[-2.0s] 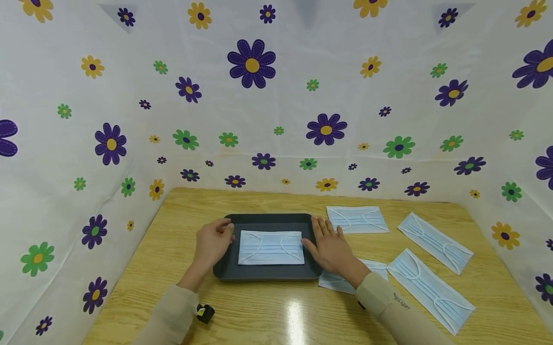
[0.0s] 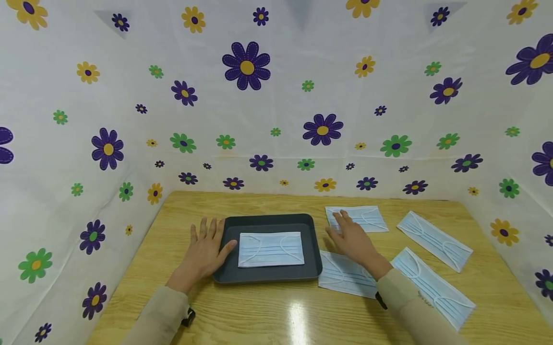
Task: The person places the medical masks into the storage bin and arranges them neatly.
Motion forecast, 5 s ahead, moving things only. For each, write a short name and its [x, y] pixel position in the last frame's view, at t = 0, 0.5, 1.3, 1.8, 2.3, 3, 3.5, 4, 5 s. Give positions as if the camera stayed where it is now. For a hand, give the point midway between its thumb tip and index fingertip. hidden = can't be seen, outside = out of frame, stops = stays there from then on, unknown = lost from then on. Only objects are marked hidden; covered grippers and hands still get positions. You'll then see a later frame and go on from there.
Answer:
right hand: [331, 219] [373, 208] [392, 210] [390, 216] [390, 220] [386, 224] [385, 225] [385, 228] [382, 230]

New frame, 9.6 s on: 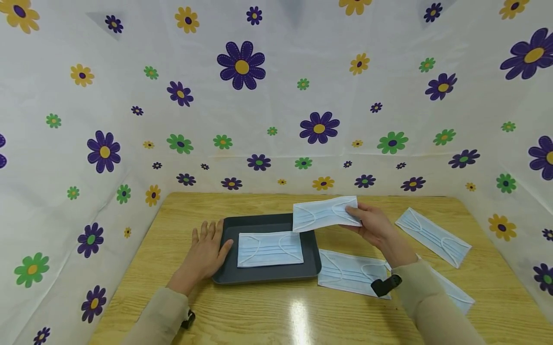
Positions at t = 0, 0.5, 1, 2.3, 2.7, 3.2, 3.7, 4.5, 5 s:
light blue medical mask: [327, 213] [302, 224] [283, 230] [269, 242] [270, 244] stops
right hand: [346, 203] [321, 212] [302, 218] [288, 229] [291, 230] [300, 231] [309, 228] [373, 215] [417, 220]

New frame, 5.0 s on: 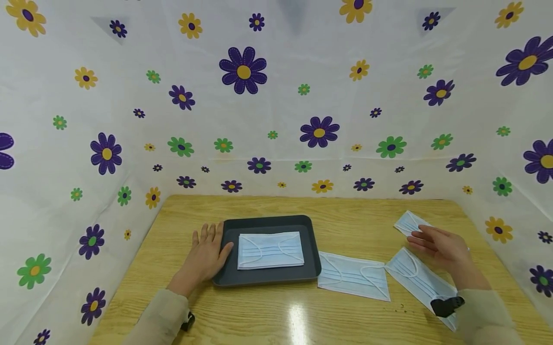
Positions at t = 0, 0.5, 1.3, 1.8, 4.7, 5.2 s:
light blue medical mask: [418, 227] [418, 227] [430, 239] [431, 237] hidden [350, 217]
right hand: [415, 223] [445, 229] [463, 240] [453, 242] unknown

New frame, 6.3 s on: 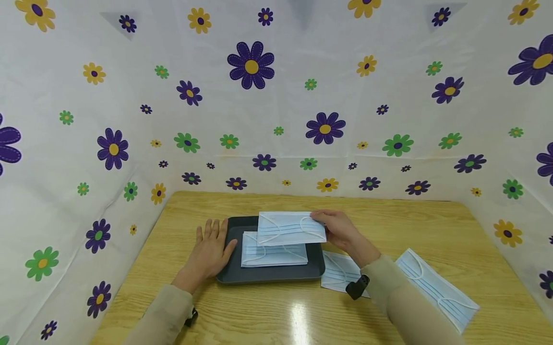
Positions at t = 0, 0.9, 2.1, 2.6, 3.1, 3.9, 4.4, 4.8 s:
light blue medical mask: [291, 228] [275, 240] [274, 241] [275, 243] stops
right hand: [311, 213] [294, 222] [292, 222] [292, 225] [297, 223] [314, 216] [332, 218] [354, 223]

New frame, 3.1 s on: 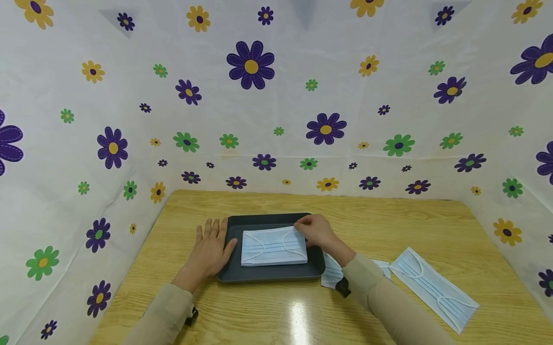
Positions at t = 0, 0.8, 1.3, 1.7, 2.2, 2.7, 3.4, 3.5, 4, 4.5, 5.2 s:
light blue medical mask: [334, 274] [334, 274] [334, 274] [334, 274] [334, 274] [334, 274] [334, 274] [334, 274] [362, 279] [362, 278] [363, 268]
right hand: [296, 224] [313, 217] [331, 219] [353, 225] [372, 236] [382, 248] [384, 259] [383, 260] [382, 262] [386, 260] [384, 250]

